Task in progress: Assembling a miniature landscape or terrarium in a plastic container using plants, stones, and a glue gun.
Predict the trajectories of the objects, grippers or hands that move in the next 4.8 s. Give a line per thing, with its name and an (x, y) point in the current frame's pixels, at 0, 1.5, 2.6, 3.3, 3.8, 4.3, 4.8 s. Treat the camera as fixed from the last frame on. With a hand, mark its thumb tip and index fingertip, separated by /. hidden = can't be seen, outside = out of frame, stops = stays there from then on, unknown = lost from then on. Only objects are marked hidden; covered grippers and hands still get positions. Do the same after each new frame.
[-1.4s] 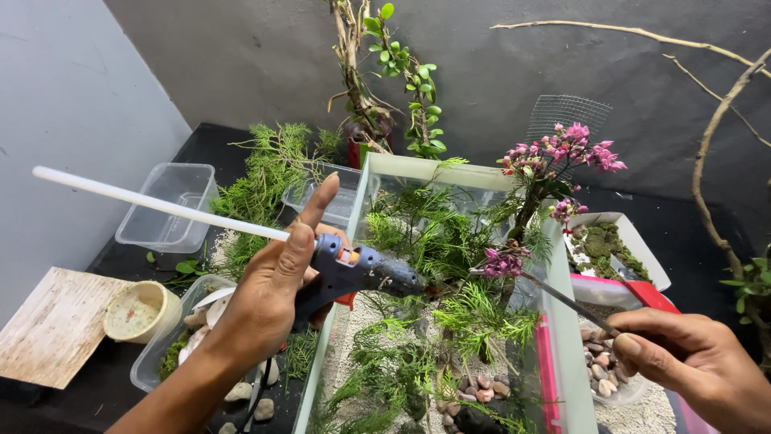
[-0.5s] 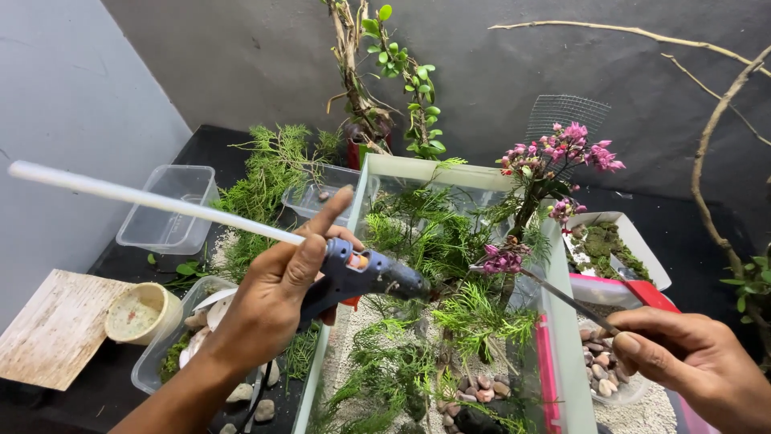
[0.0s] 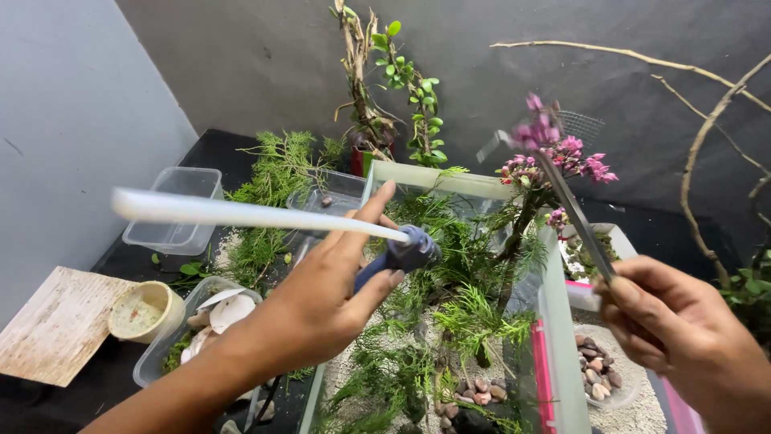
blue hot glue gun: (404, 252) (369, 235) (359, 245) stops
long metal tweezers: (578, 223) (555, 146) (560, 307) (562, 313) stops
small pink flower sprig: (536, 125) (512, 37) (488, 263) (489, 267) stops
left hand: (399, 276)/(395, 185) (379, 270)/(369, 240) (364, 269)/(368, 226) (370, 270)/(370, 225) stops
right hand: (617, 284)/(598, 293) (578, 221)/(573, 234) (611, 343)/(596, 350) (609, 348)/(593, 352) stops

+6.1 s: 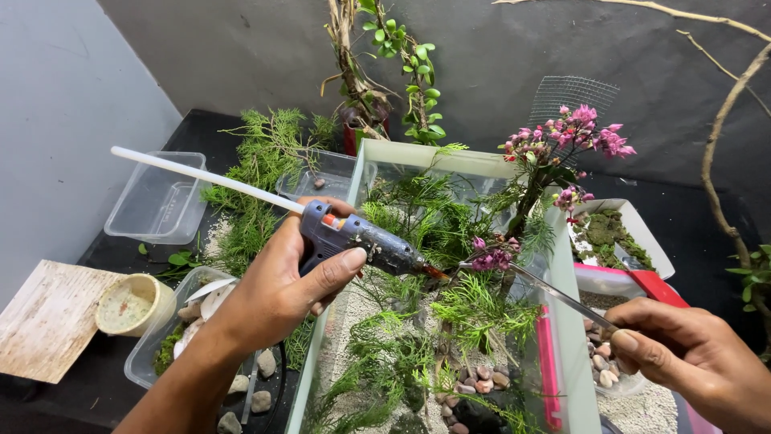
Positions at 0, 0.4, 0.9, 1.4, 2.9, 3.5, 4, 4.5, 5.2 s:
blue hot glue gun: (347, 236) (347, 236) (347, 238) (201, 205) (128, 296) stops
long metal tweezers: (569, 300) (570, 299) (576, 296) (640, 246) (620, 241) (626, 249) (653, 254) (641, 246) (674, 261)
small pink flower sprig: (493, 253) (496, 251) (502, 244) (605, 159) (575, 164) (547, 186) (554, 178) (552, 167) (549, 155)
left hand: (356, 258)/(356, 221) (357, 258)/(355, 223) (354, 260)/(358, 220) (205, 257)/(208, 175) (140, 325)/(85, 280) (209, 253)/(194, 229) (551, 180)/(539, 157) (516, 169)/(528, 167) (520, 153)/(524, 149)
right hand: (618, 337)/(600, 347) (619, 337)/(602, 342) (623, 336)/(606, 338) (667, 304)/(644, 292) (653, 299)/(634, 290) (680, 306)/(675, 298) (702, 301)/(699, 295) (692, 289)/(694, 285) (731, 322)/(740, 307)

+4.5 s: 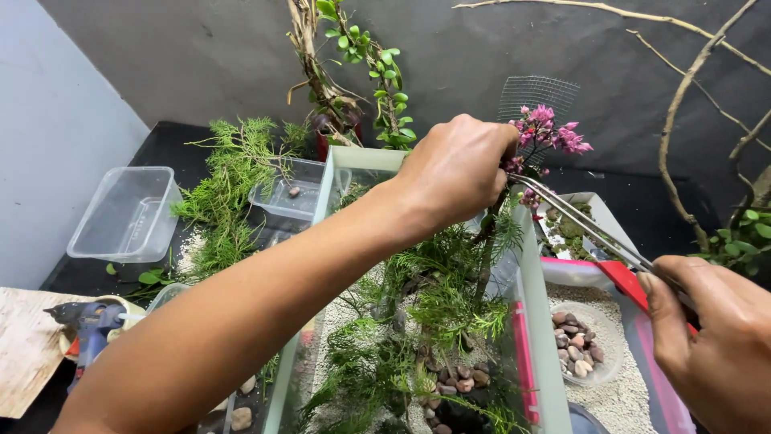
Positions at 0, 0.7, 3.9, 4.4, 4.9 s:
long metal tweezers: (602, 237) (636, 250) (690, 236) (672, 245) (610, 235)
left hand: (480, 168)/(491, 166) (484, 152)/(487, 148) (498, 164)/(511, 147) (493, 158)/(506, 156) (491, 153)/(507, 152)
right hand: (650, 276)/(652, 272) (689, 305)/(697, 291) (746, 315)/(746, 311) (732, 321)/(730, 315) (676, 273)/(681, 259)

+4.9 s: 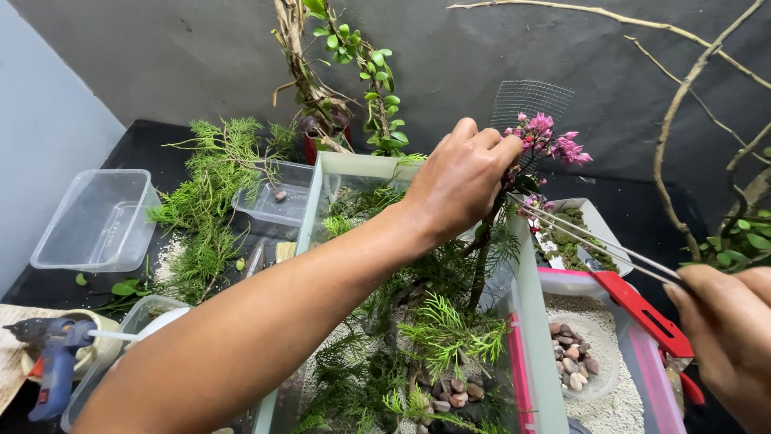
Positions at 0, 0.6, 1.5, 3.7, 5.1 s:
long metal tweezers: (608, 250) (587, 230) (585, 228) (675, 249) (597, 296)
left hand: (487, 163)/(504, 163) (485, 163)/(503, 163) (490, 163)/(505, 163) (496, 168)/(509, 163) (492, 164)/(486, 160)
right hand: (676, 291)/(681, 276) (704, 275)/(678, 295) (690, 263)/(671, 291) (706, 322)/(717, 304) (624, 339)/(635, 321)

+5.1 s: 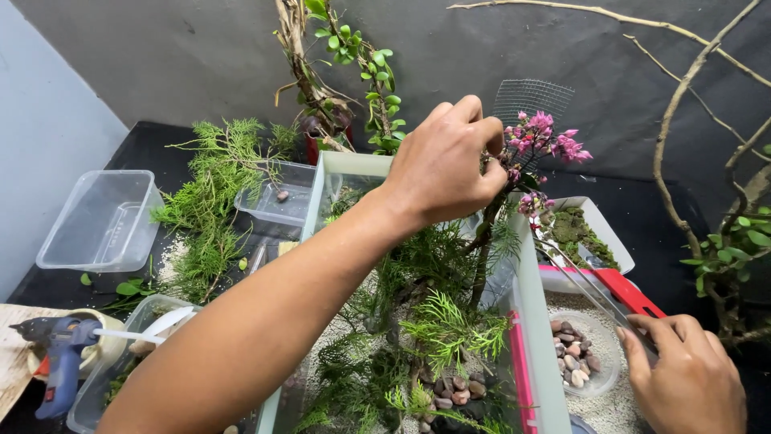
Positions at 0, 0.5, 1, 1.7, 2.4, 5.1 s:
long metal tweezers: (599, 293) (599, 293) (598, 293) (599, 293) (600, 294) (633, 339)
left hand: (494, 161)/(487, 157) (504, 171)/(499, 166) (506, 171)/(501, 166) (489, 156)/(496, 158) (488, 151)/(495, 162) (477, 127)/(490, 125)
right hand: (625, 335)/(637, 317) (622, 337)/(634, 317) (620, 337)/(638, 319) (620, 336)/(640, 319) (618, 338)/(640, 322) (459, 398)/(449, 409)

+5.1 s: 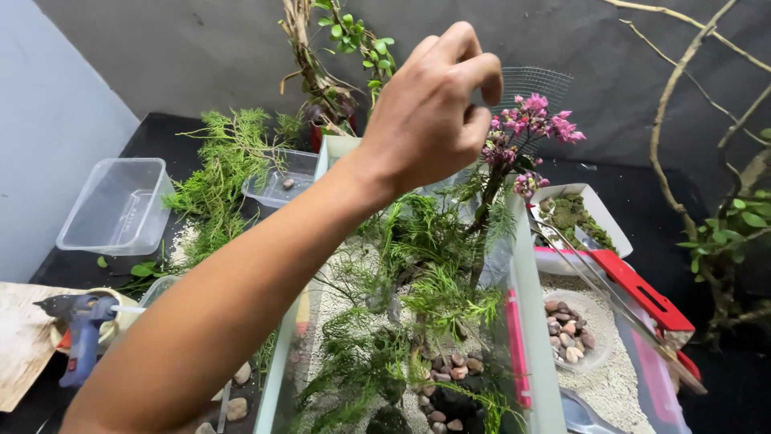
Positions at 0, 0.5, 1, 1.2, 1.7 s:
long metal tweezers: (617, 301) (617, 301) (617, 301) (617, 301) (592, 275)
left hand: (472, 106)/(484, 104) (421, 157)/(441, 147) (353, 147)/(370, 131) (265, 148)/(251, 156) (208, 265)/(212, 237)

